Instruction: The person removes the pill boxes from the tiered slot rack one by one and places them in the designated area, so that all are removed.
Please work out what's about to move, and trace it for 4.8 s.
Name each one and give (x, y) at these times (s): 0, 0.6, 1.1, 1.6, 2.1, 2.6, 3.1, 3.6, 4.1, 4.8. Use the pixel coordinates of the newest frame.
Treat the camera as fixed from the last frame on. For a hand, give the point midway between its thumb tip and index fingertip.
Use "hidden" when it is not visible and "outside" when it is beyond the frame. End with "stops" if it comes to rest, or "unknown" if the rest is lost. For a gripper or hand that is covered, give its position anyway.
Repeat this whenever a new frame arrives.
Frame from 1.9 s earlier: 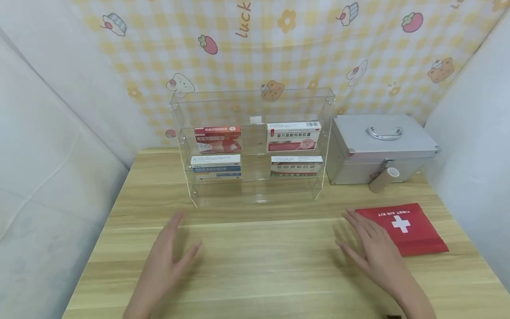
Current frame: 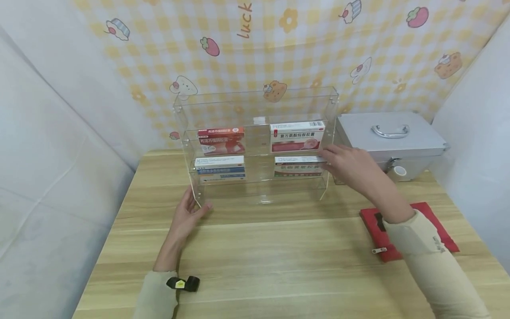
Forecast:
green, pink and white pill box: (299, 167) (299, 167) (297, 166) (296, 165) (293, 164) (294, 162) (295, 156) (298, 145) (300, 184) (303, 218)
right hand: (319, 161) (319, 162) (318, 161) (318, 160) (316, 158) (317, 155) (321, 150) (328, 139) (327, 173) (325, 204)

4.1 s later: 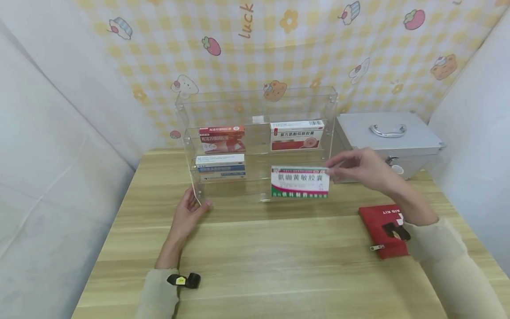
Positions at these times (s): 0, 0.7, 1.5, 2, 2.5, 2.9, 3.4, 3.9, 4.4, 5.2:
green, pink and white pill box: (300, 182) (303, 215) (302, 222) stops
right hand: (326, 171) (324, 201) (319, 209) (318, 209) (318, 209) (323, 201) (302, 176) (262, 160) (239, 159) (233, 163)

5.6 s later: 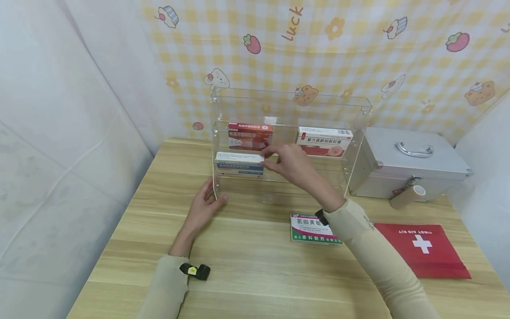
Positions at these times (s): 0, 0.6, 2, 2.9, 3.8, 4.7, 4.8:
blue and white pill box: (240, 164) (240, 163) (244, 144) (246, 175) (251, 222) stops
right hand: (258, 161) (258, 161) (267, 139) (270, 162) (270, 210) stops

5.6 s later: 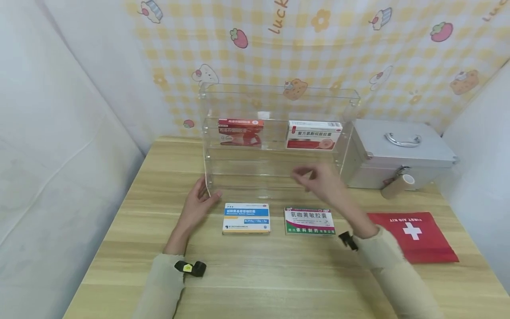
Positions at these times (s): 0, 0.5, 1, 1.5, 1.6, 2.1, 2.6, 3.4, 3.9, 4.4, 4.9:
white pill box with red band: (313, 136) (313, 136) (314, 135) (314, 136) (314, 136) (313, 136) (313, 136) (317, 128) (326, 104) (328, 111) (328, 171)
right hand: (290, 175) (333, 127) (329, 131) (333, 130) (333, 130) (335, 130) (335, 130) (340, 121) (353, 94) (357, 101) (354, 155)

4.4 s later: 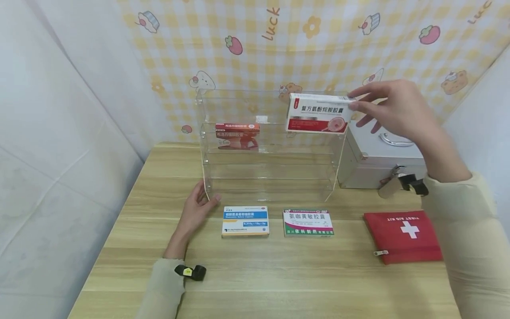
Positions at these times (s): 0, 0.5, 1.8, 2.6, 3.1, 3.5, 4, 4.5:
white pill box with red band: (319, 113) (321, 171) (318, 261) stops
right hand: (348, 103) (347, 156) (335, 249) (340, 236) (313, 172) (288, 139) (271, 125) (260, 124)

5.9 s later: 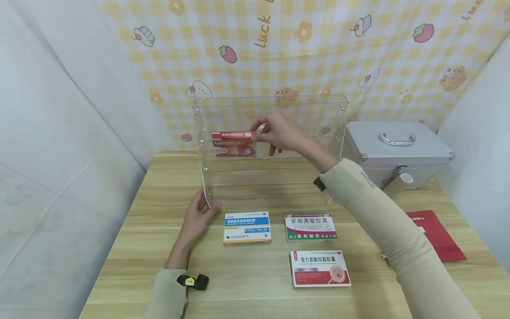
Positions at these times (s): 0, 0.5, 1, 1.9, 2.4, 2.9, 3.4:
red pill box: (234, 144) (234, 145) (234, 133) (235, 150) (242, 179) (243, 221) (251, 260)
right hand: (248, 135) (248, 136) (249, 120) (253, 134) (260, 164) (262, 205) (268, 245)

